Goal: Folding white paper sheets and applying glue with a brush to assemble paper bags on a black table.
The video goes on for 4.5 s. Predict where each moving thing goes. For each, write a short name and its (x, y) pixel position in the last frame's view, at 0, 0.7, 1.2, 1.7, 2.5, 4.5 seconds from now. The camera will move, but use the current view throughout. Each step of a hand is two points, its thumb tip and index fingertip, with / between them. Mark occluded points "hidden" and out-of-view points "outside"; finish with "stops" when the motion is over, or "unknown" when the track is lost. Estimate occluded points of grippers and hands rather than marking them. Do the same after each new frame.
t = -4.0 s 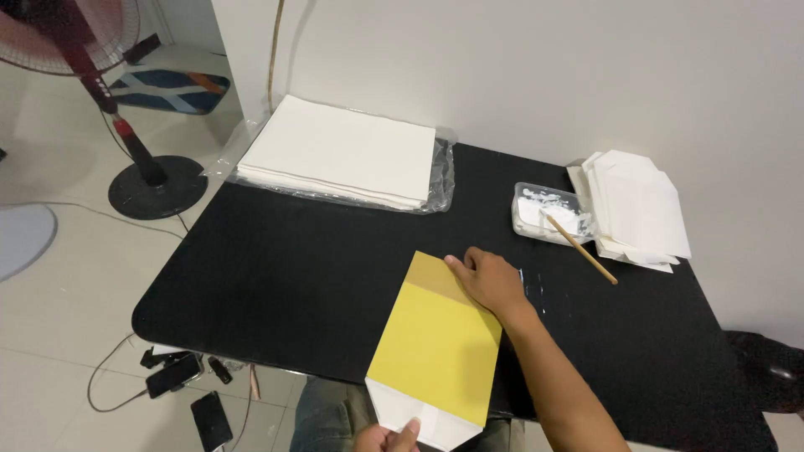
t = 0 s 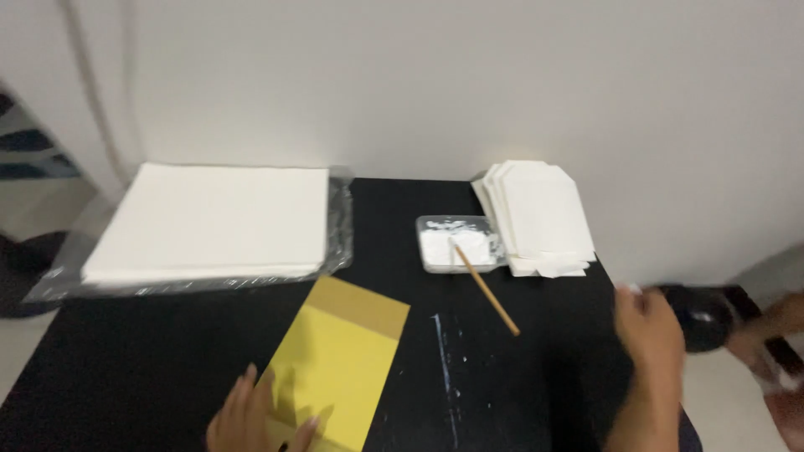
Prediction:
yellow cardboard template: (337, 367) (311, 447) (346, 398) (357, 381) (363, 357) (361, 357)
white paper sheet: hidden hidden hidden hidden (229, 214) (211, 215)
left hand: (314, 416)/(267, 371) outside/(219, 393) outside/(314, 382) (341, 414)/(319, 360) (292, 256)/(286, 243) (264, 222)/(259, 231)
right hand: (624, 286)/(628, 309) (360, 439)/(412, 378) outside/(386, 394) outside/(368, 424) outside/(368, 411) outside/(361, 430)

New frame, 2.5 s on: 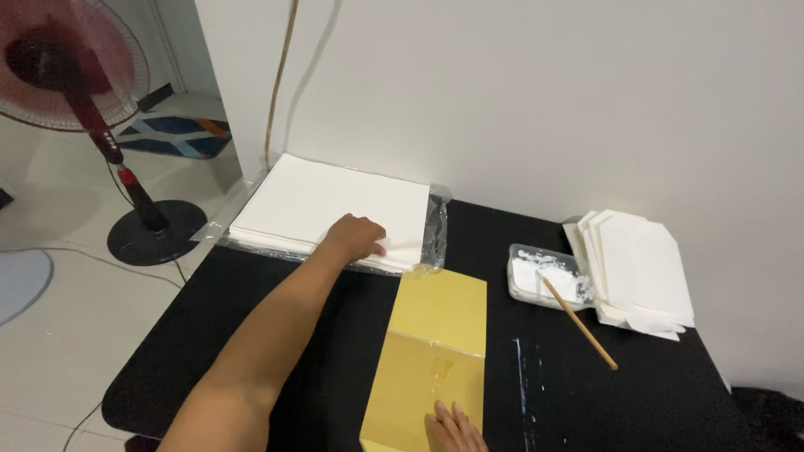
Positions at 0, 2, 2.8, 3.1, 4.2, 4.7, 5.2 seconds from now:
yellow cardboard template: (431, 360) (431, 358) (435, 364) (436, 360) (416, 351) (424, 354) (419, 346)
white paper sheet: (339, 205) (334, 201) (259, 353) (255, 368) (351, 418) (368, 413) (367, 413)
left hand: (383, 252)/(378, 240) (374, 216)/(367, 223) (241, 416)/(252, 402) (253, 407)/(262, 386) outside/(330, 424) (362, 451)/(347, 418) (365, 448)/(349, 417)
right hand: (413, 451)/(427, 413) outside/(423, 427) (441, 449)/(439, 439) (457, 431)/(455, 415) (401, 440)/(399, 419) (417, 430)/(425, 407) (413, 422)/(414, 404)

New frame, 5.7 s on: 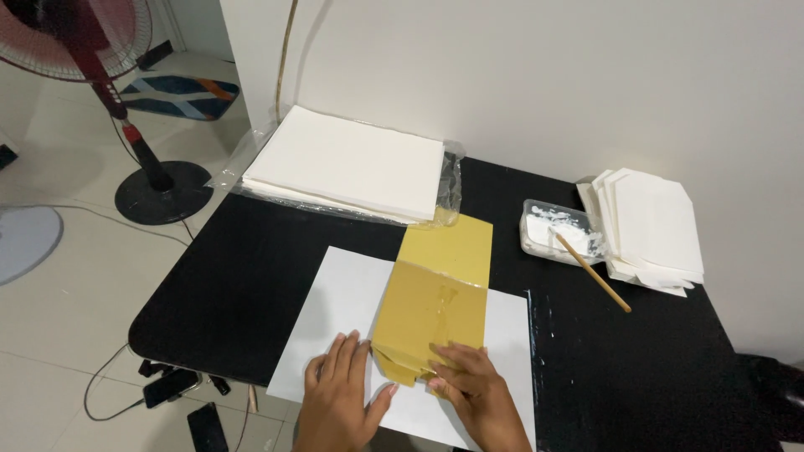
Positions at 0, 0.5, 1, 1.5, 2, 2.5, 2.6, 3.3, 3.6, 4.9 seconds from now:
yellow cardboard template: (438, 296) (435, 296) (436, 295) (436, 299) (436, 297) (433, 298) (431, 299) (450, 303) (457, 289) (449, 248)
white paper sheet: (389, 352) (391, 353) (392, 352) (394, 353) (397, 352) (397, 352) (391, 353) (420, 383) (427, 363) (436, 361)
left hand: (393, 385)/(368, 345) (395, 386)/(373, 339) (392, 386)/(375, 344) (391, 387)/(372, 349) (339, 357)/(310, 331) (293, 351)/(282, 366) (298, 327)/(293, 333) (421, 315)/(411, 323) (438, 334)/(417, 333) (426, 396)/(435, 300)
right hand: (435, 381)/(428, 366) (435, 370)/(430, 354) (436, 384)/(448, 350) (427, 397)/(441, 361) (432, 389)/(444, 360) (446, 373)/(449, 367) (456, 369)/(454, 371) (444, 375)/(447, 375) (440, 379)/(446, 382) outside

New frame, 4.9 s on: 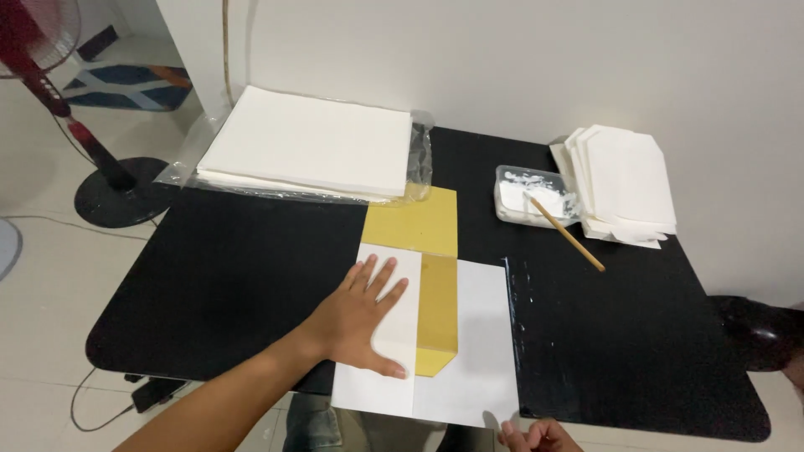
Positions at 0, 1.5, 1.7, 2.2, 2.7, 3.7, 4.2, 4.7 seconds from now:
white paper sheet: (415, 339) (402, 335) (400, 339) (401, 331) (401, 332) (400, 331) (400, 332) (411, 323)
left hand: (402, 377)/(406, 279) (404, 372)/(407, 281) (415, 317)/(410, 276) (423, 263)/(400, 228) (416, 263)/(406, 225) (411, 266)/(432, 243) (425, 281)/(424, 257) (428, 269)/(426, 247)
right hand: (504, 421)/(528, 446) (425, 362)/(424, 342) (422, 373)/(417, 355) (419, 380)/(408, 362) (418, 392)/(411, 358) (405, 410)/(391, 379) (404, 422)/(420, 427) (458, 281)/(451, 259)

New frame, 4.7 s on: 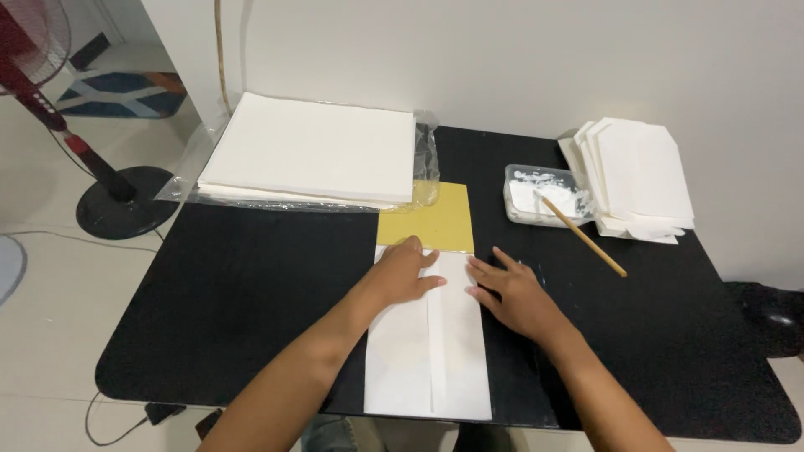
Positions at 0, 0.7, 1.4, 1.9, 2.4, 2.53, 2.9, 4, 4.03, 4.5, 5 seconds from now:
yellow cardboard template: (426, 221) (426, 221) (426, 221) (426, 221) (426, 221) (426, 221) (449, 246) (438, 238) (438, 237) (441, 238) (434, 243)
white paper sheet: (425, 333) (424, 333) (423, 331) (423, 333) (422, 329) (422, 331) (443, 337) (445, 337) (445, 339) (446, 337) (453, 318)
wooden glue brush: (583, 235) (583, 235) (583, 235) (583, 235) (583, 235) (583, 235) (583, 235) (583, 235) (583, 235) (583, 235) (604, 199)
left hand: (442, 279)/(438, 255) (437, 274)/(436, 255) (440, 268)/(426, 261) (437, 270)/(431, 262) (433, 247)/(432, 218) (436, 245)/(434, 217) (470, 308)/(484, 283) (500, 337)/(506, 311) stops
right hand: (474, 291)/(464, 267) (485, 416)/(477, 384) (395, 370)/(378, 322) (387, 449)/(353, 408) (473, 405)/(472, 372) (493, 403)/(500, 369) (548, 379)/(565, 350) (517, 323)/(511, 296) (520, 321)/(514, 294) (588, 264)/(622, 235) (601, 200)/(593, 193)

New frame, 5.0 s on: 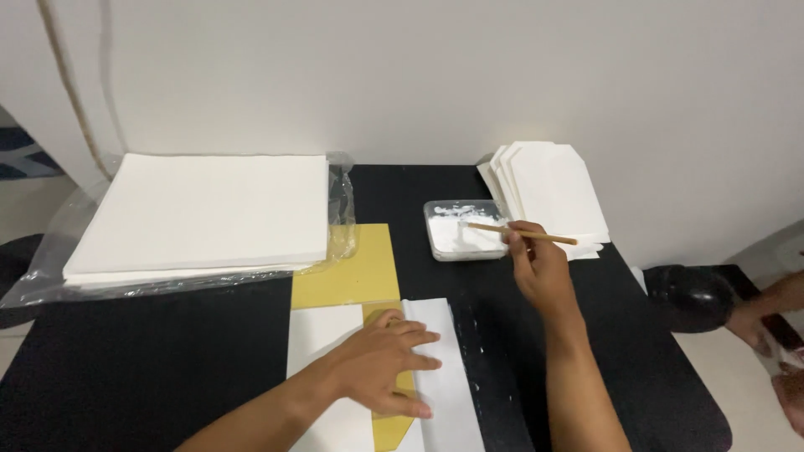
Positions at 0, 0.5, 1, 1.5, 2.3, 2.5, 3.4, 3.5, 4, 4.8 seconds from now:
wooden glue brush: (518, 234) (533, 233) (575, 243) (594, 251) (538, 354) (537, 355) (528, 343) (530, 344) (539, 353) (563, 370)
left hand: (429, 411)/(440, 369) (427, 409)/(439, 369) (430, 406)/(442, 350) stops
right hand: (514, 235)/(508, 226) (533, 230)/(525, 230) (587, 230)/(585, 237) (592, 243)/(589, 247) (512, 345)/(501, 339) (511, 346)/(500, 342) (501, 335)/(490, 328) (506, 336)/(495, 337) (516, 346)/(503, 348) (522, 358)/(521, 346)

